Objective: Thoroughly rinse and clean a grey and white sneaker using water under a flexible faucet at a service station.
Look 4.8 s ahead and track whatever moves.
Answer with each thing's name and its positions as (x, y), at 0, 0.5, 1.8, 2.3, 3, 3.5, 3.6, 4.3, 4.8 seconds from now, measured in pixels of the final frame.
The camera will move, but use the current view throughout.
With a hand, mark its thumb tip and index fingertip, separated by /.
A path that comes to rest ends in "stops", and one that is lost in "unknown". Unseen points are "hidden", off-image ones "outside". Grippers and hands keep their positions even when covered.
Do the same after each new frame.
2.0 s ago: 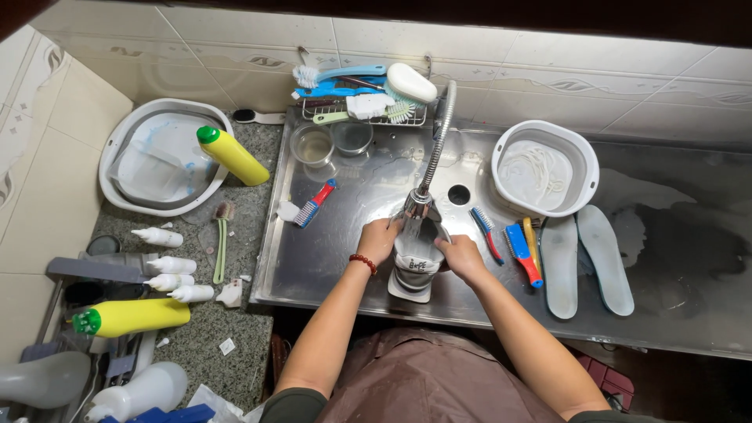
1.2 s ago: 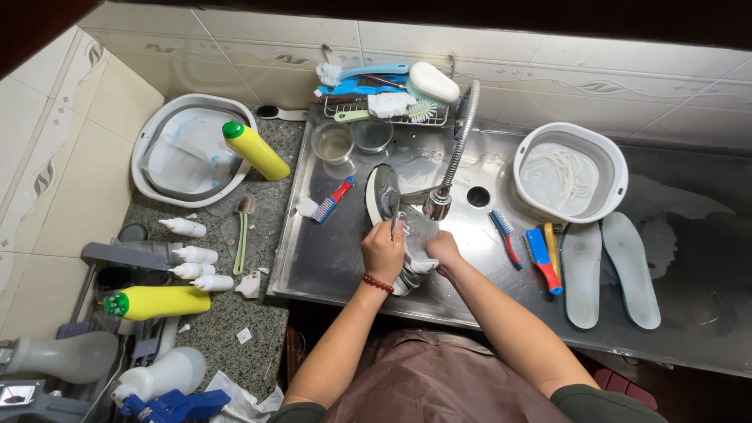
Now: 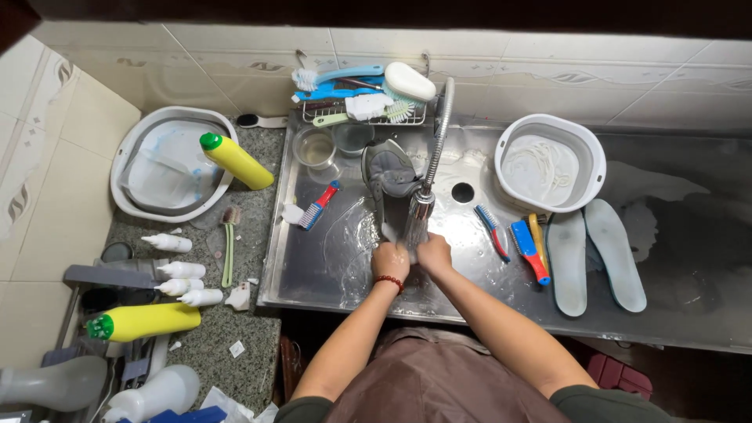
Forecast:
grey and white sneaker: (394, 194) (369, 207) (381, 233) (384, 239) (379, 247) (377, 248) (377, 250) (406, 248) (414, 249)
flexible chrome faucet: (436, 156) (436, 156) (436, 156) (436, 156) (436, 156) (436, 156) (436, 156) (425, 133) (433, 142)
left hand: (401, 243)/(396, 253) (377, 247)/(362, 223) (370, 243)/(380, 245) (373, 246)/(390, 246) (369, 253)/(375, 249) (367, 251)/(375, 256) (369, 252)/(376, 257) (389, 250)/(392, 245) (406, 249)/(406, 239)
right hand: (422, 243)/(420, 237) (404, 248)/(407, 236) (419, 238)/(420, 220) (405, 239)/(407, 223) (402, 236)/(406, 231) (395, 232)/(386, 223) (398, 229)/(405, 227) (407, 187)/(407, 157) (414, 201)/(424, 178)

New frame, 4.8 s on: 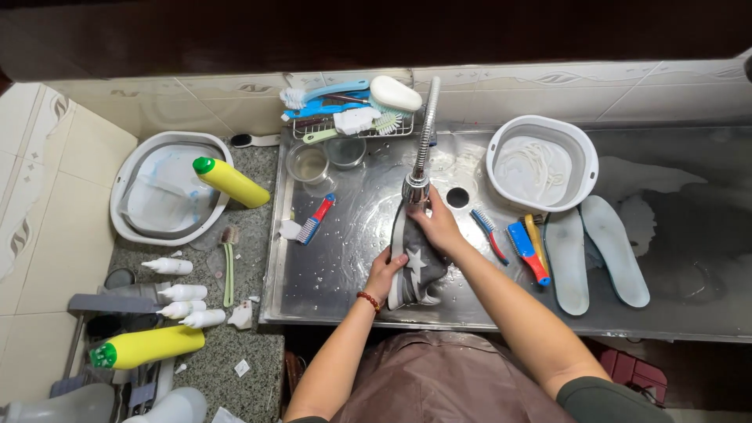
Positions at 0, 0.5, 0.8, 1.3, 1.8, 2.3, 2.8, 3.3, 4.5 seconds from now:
grey and white sneaker: (414, 256) (398, 258) (398, 254) (395, 239) (392, 219) (394, 226) (392, 216) (407, 210) (411, 221)
left hand: (405, 256)/(406, 246) (395, 263)/(384, 251) (392, 255)/(383, 249) (388, 235)/(389, 240) (391, 219)/(389, 221) (391, 234)/(381, 229) (379, 217)/(390, 218) (389, 203)/(408, 205) (387, 204)/(410, 202)
right hand: (409, 208)/(418, 185) (405, 200)/(406, 202) (399, 195)/(401, 200) (399, 222)/(405, 216) (404, 237)/(417, 219) (407, 226)/(407, 219) (411, 264)/(424, 215) (431, 237)/(428, 213) (434, 237)/(442, 202)

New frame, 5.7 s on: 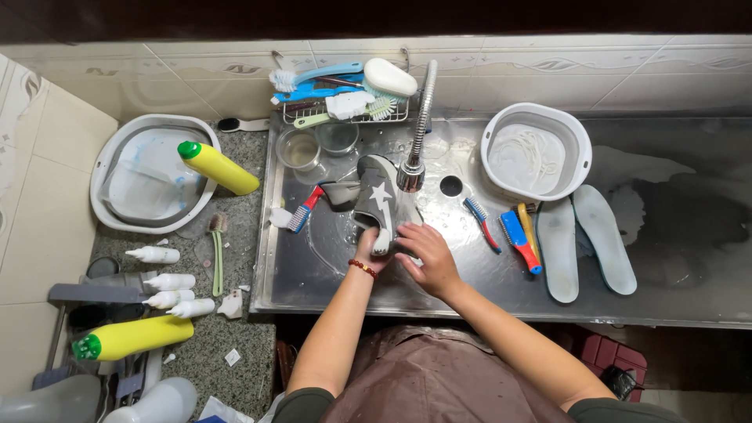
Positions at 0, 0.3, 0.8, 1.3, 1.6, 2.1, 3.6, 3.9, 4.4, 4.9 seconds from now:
grey and white sneaker: (383, 204) (388, 208) (424, 229) (432, 239) (448, 236) (437, 235) (455, 254) (453, 253) (451, 253) (437, 243)
left hand: (382, 225)/(395, 222) (383, 218)/(395, 211) (396, 227)/(401, 216) (394, 233)/(383, 210) (397, 230)/(397, 226) (403, 244)/(410, 230) (410, 222)/(410, 211) (415, 224)/(411, 209) (404, 217)/(407, 212) (387, 196)/(387, 196)
right hand: (397, 258)/(399, 240) (423, 231)/(423, 218) (449, 270)/(440, 245) (470, 263)/(450, 258) (486, 257)/(465, 250) (475, 250)/(448, 256) (501, 251)/(482, 253) (495, 248)/(476, 250) (499, 246)/(480, 244) (487, 236)/(473, 233)

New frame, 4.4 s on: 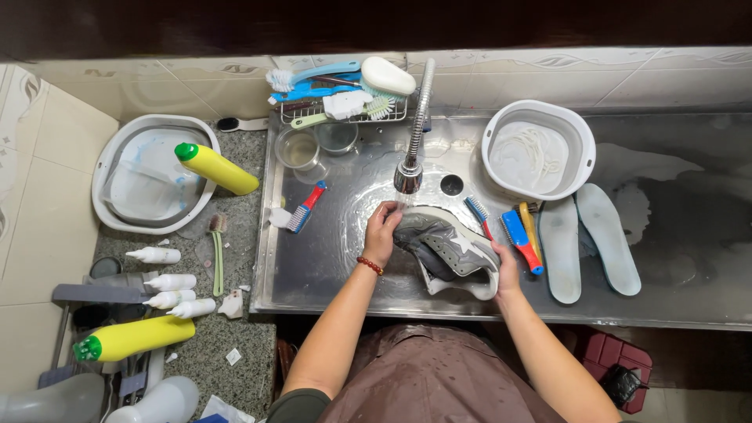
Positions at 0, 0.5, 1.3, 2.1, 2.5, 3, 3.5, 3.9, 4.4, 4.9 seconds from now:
grey and white sneaker: (448, 249) (433, 240) (367, 222) (375, 218) (394, 216) (365, 197) (366, 199) (369, 224) (359, 218) (349, 218)
left hand: (399, 214)/(403, 208) (383, 193)/(383, 193) (302, 203)/(303, 207) (371, 251)/(359, 213) (394, 239)/(376, 216) (374, 226)/(330, 210) (368, 221)/(328, 202) (372, 247)/(342, 232) (365, 248)/(320, 219) (353, 245)/(312, 228)
right hand: (496, 242)/(477, 240) (484, 232)/(470, 229) (415, 197)/(391, 210) (405, 229)/(393, 245) (420, 220)/(420, 226) (442, 158)/(438, 125) (401, 216)/(397, 193) (398, 227)/(395, 210) (384, 218)/(391, 218) (379, 220)/(384, 212)

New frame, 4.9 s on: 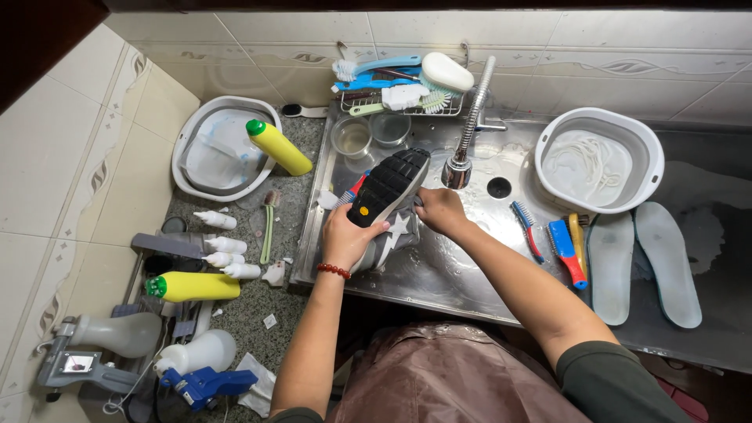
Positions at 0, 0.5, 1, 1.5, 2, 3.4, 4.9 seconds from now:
grey and white sneaker: (387, 202) (377, 174) (383, 169) (401, 152) (427, 193) (386, 148) (382, 171)
left hand: (386, 226)/(350, 206) (386, 205)/(344, 194) (357, 184)/(381, 173) (371, 168)/(389, 166) (398, 170)/(411, 177) (359, 176)/(389, 162) (359, 189)/(382, 184)
right hand: (416, 209)/(423, 202) (419, 185)/(398, 199) (418, 164)/(406, 188) (435, 154)/(417, 163) (439, 180)/(429, 181) (432, 162)/(417, 184) (425, 173)/(404, 195)

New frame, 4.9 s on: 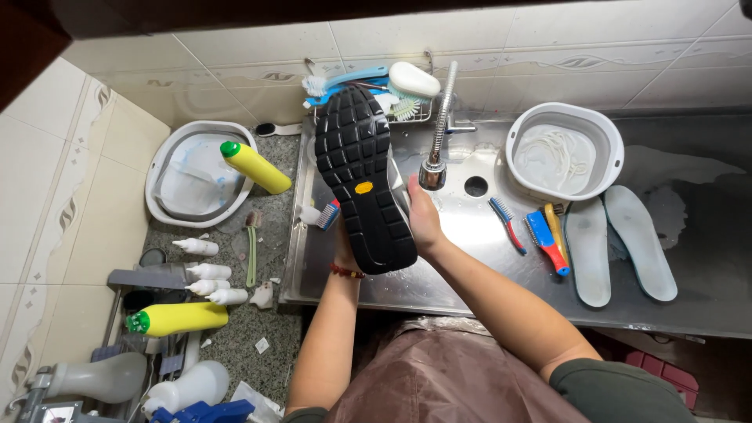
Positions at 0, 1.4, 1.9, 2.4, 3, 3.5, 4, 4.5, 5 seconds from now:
grey and white sneaker: (364, 179) (375, 238) (389, 239) (380, 228) (379, 235) (414, 211) (434, 190) (407, 203) (345, 241)
left hand: (343, 199)/(365, 192) (352, 219)/(367, 213) (359, 210)/(374, 212) (357, 212)/(371, 208) (380, 253)/(339, 193) (428, 248)/(393, 153) (445, 232)/(414, 129) (422, 239)/(380, 147) (341, 281)/(280, 205)
right hand: (406, 176)/(389, 200) (396, 202)/(386, 215) (408, 215)/(397, 227) (417, 199)/(399, 210) (422, 228)/(430, 202) (431, 200)/(429, 199) (450, 181)/(449, 179) (454, 200)/(452, 178) (464, 267)/(455, 227)

